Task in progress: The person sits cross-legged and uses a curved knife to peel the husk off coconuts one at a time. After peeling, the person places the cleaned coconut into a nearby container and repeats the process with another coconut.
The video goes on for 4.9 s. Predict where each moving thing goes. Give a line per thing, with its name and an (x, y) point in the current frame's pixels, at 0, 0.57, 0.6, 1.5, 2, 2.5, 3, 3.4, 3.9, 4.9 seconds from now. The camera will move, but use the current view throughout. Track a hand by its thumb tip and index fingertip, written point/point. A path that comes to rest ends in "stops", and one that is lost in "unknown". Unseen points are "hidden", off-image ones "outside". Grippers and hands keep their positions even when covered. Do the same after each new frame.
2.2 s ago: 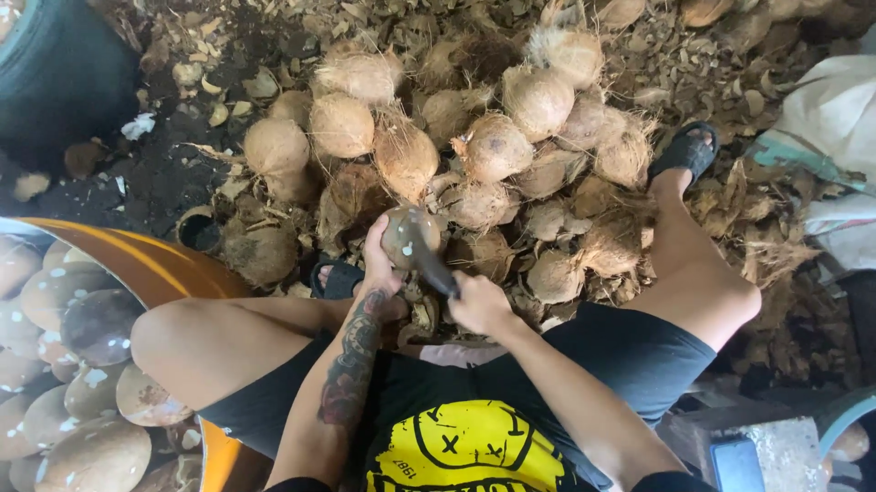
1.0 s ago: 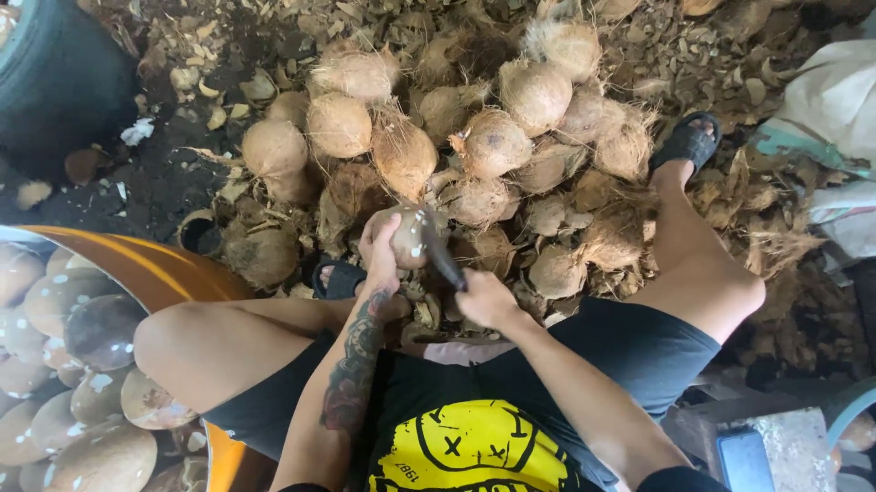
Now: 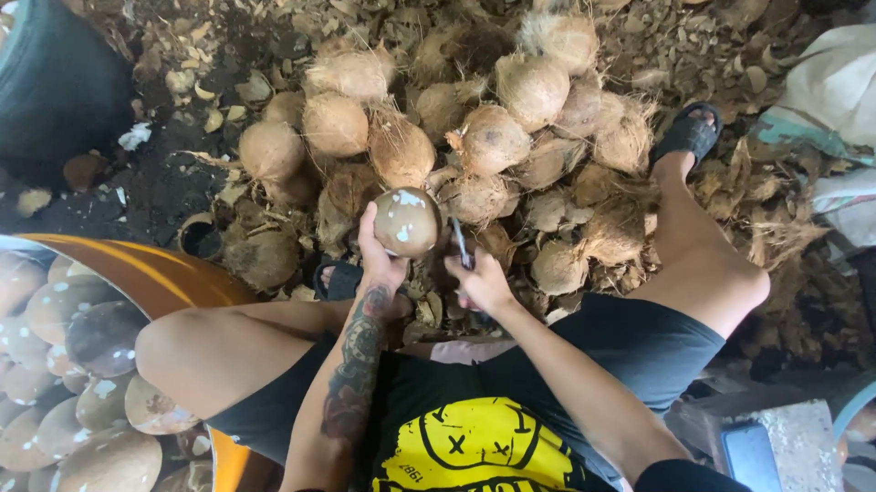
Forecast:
curved knife: (463, 250) (497, 235) (500, 235) (431, 280) (445, 255) (453, 252) (454, 258) (465, 256) (446, 256) (440, 252)
peeled coconut with white patches: (408, 223) (426, 247) (426, 245) (414, 241) (412, 238) (419, 243) (410, 229) (407, 228) (409, 228) (418, 236)
left hand: (373, 201)/(390, 206) (397, 216)/(426, 223) (395, 216)/(429, 223) (379, 220)/(404, 222) (382, 222)/(403, 220) (386, 222)/(407, 223) (372, 219)/(402, 215) (366, 219)/(394, 217) (372, 217)/(403, 216) (394, 218)/(409, 219)
right hand: (449, 267)/(452, 272) (474, 242)/(476, 243) (477, 244)/(479, 246) (457, 305)/(452, 290) (461, 291)/(461, 276) (467, 295)/(468, 291) (465, 297)/(466, 287) (468, 290)/(469, 276) (462, 290)/(463, 274) (462, 286)/(461, 274)

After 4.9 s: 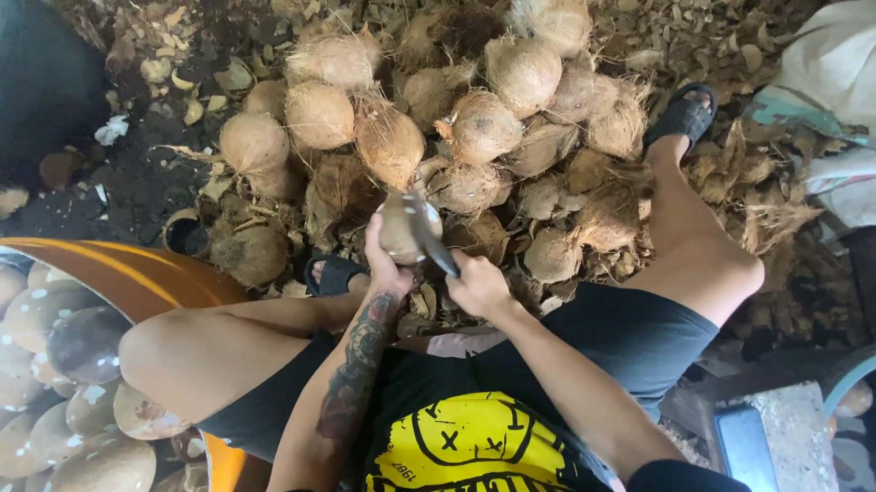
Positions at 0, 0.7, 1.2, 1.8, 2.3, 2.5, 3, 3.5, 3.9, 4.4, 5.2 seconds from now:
curved knife: (433, 243) (437, 260) (440, 241) (461, 234) (490, 218) (512, 215) (548, 199) (534, 222) stops
peeled coconut with white patches: (408, 230) (411, 234) (409, 235) (410, 231) (399, 231) (404, 234) (420, 236) (408, 211) outside outside (57, 412)
left hand: (383, 212)/(398, 212) (384, 215)/(402, 213) (381, 213)/(400, 211) (373, 216)/(403, 211) (357, 212)/(393, 205) (364, 216)/(399, 211) (386, 218)/(411, 215) (371, 190)/(387, 186) outside outside outside
right hand: (455, 279)/(453, 267) (457, 283)/(458, 275) (461, 281)/(462, 272) (472, 273)/(476, 267) (497, 240)/(500, 237) (509, 238)/(514, 228) (525, 227)/(554, 219) (419, 195)/(433, 161) (35, 285)/outside (59, 449)/outside (18, 288)/outside

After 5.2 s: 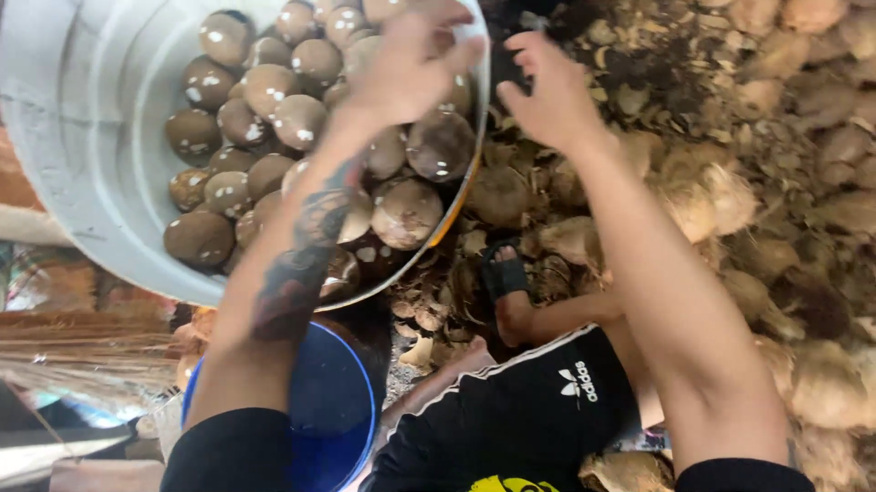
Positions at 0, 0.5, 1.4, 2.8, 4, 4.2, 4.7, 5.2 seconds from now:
fibrous brown coconut: (498, 194) (504, 172) (697, 155) (628, 407) (643, 395) (646, 406) (654, 415) (649, 376)
tuft of coconut husk: hidden hidden hidden (655, 420) (809, 469) (823, 475) (798, 474) (706, 467)
left hand: (482, 46)/(489, 30) (454, 207)/(449, 206) (680, 193)/(701, 100) (647, 424)/(679, 392) (627, 373)/(640, 362) (645, 366)/(660, 375) (664, 414)/(689, 384) (678, 335)/(658, 351)
right hand: (502, 87)/(510, 50) (692, 151)/(700, 126) (740, 205)/(764, 174) (705, 426)/(686, 417) (777, 443)/(764, 459) (807, 444)/(775, 466) (856, 490)/(838, 483) (665, 427)/(680, 419)

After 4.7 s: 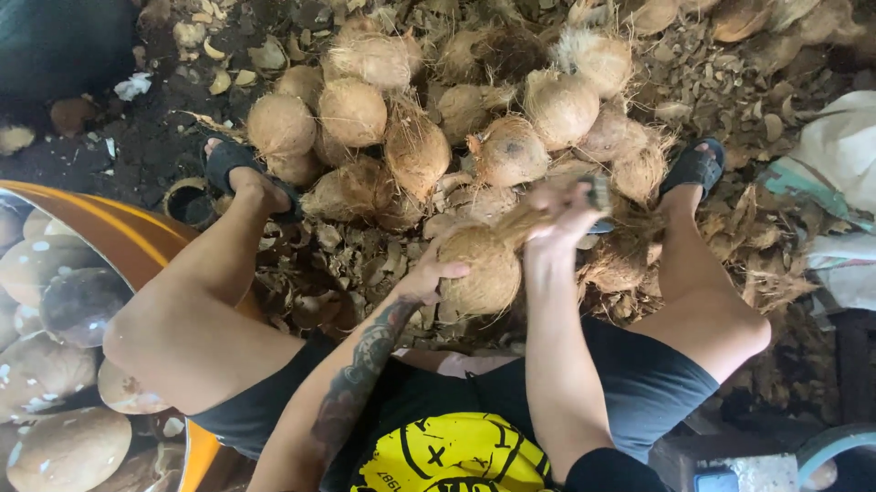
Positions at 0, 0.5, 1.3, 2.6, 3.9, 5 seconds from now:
curved knife: (597, 227) (597, 227) (597, 227) (597, 227) (597, 227) (539, 235)
fibrous brown coconut: (478, 271) (455, 245) (460, 264) (456, 266) (398, 243) (410, 234)
tuft of coconut husk: (578, 200) (519, 264) (525, 279) (530, 248) (704, 144) (628, 243)
left hand: (467, 272)/(475, 223) (429, 204)/(454, 216) (443, 234)/(458, 234) (438, 235)/(462, 240) (363, 214)/(404, 210) (377, 209)/(410, 207)
right hand: (607, 170)/(598, 177) (496, 267)/(496, 250) (490, 267)/(487, 251) (495, 240)/(509, 237) (596, 218)/(615, 186) (521, 257)/(530, 263)

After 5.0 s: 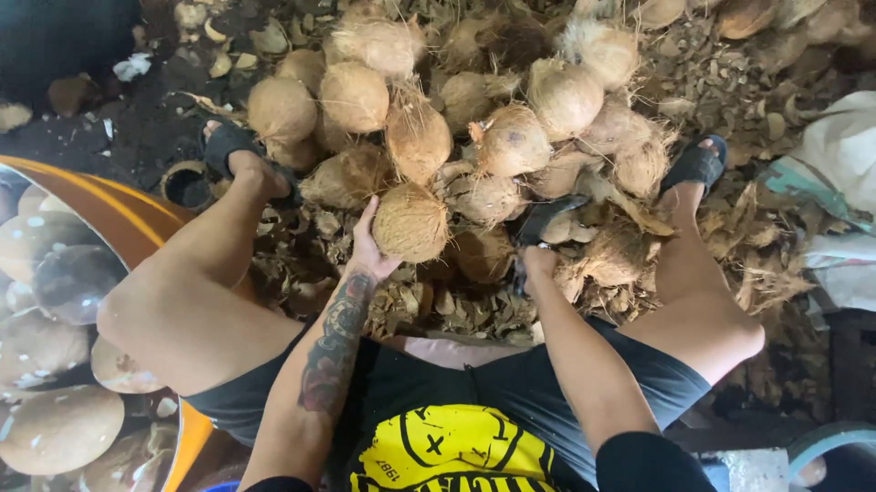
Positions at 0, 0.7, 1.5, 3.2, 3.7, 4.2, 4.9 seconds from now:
curved knife: (539, 223) (444, 274) (446, 270) (486, 304) (612, 394) (473, 279) (461, 285)
fibrous brown coconut: (409, 223) (407, 233) (413, 225) (400, 232) (404, 251) stops
left hand: (376, 196)/(410, 196) (382, 203)/(403, 204) (387, 197)/(408, 200) (364, 206)/(395, 207) (374, 220)/(399, 223) (376, 225)/(394, 221) (382, 219)/(393, 216)
right hand: (520, 250)/(528, 257) (463, 328)/(464, 339) (437, 326)/(442, 328) (508, 331)/(505, 341) (488, 344)/(495, 363) (464, 327)/(461, 330) (458, 334)/(463, 342)

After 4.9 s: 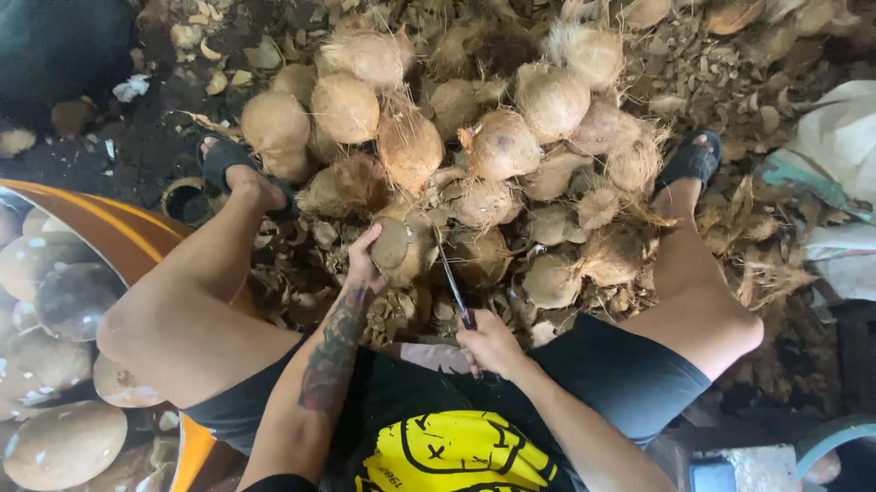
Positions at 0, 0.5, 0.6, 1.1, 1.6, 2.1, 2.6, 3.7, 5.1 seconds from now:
curved knife: (452, 280) (524, 217) (580, 223) (479, 275) (482, 295) (467, 297) (446, 280) (505, 293) (480, 262)
fibrous brown coconut: (402, 245) (404, 230) (400, 227) (393, 231) (399, 236) (399, 241) (398, 234) (408, 229) (399, 227)
left hand: (379, 220)/(390, 217) (362, 208)/(398, 211) (361, 203)/(393, 205) (351, 191)/(388, 190) (364, 201)/(391, 204) (357, 205)/(392, 203) (363, 214)/(384, 212) (374, 208)/(397, 206) (359, 205)/(392, 202)
right hand: (456, 332)/(461, 339) (476, 290)/(483, 283) (489, 303)/(504, 304) (478, 321)/(477, 325) (473, 329)/(473, 341) (464, 328)/(466, 339) (459, 335)/(459, 329) (460, 320)/(465, 332) (477, 314)/(476, 324)

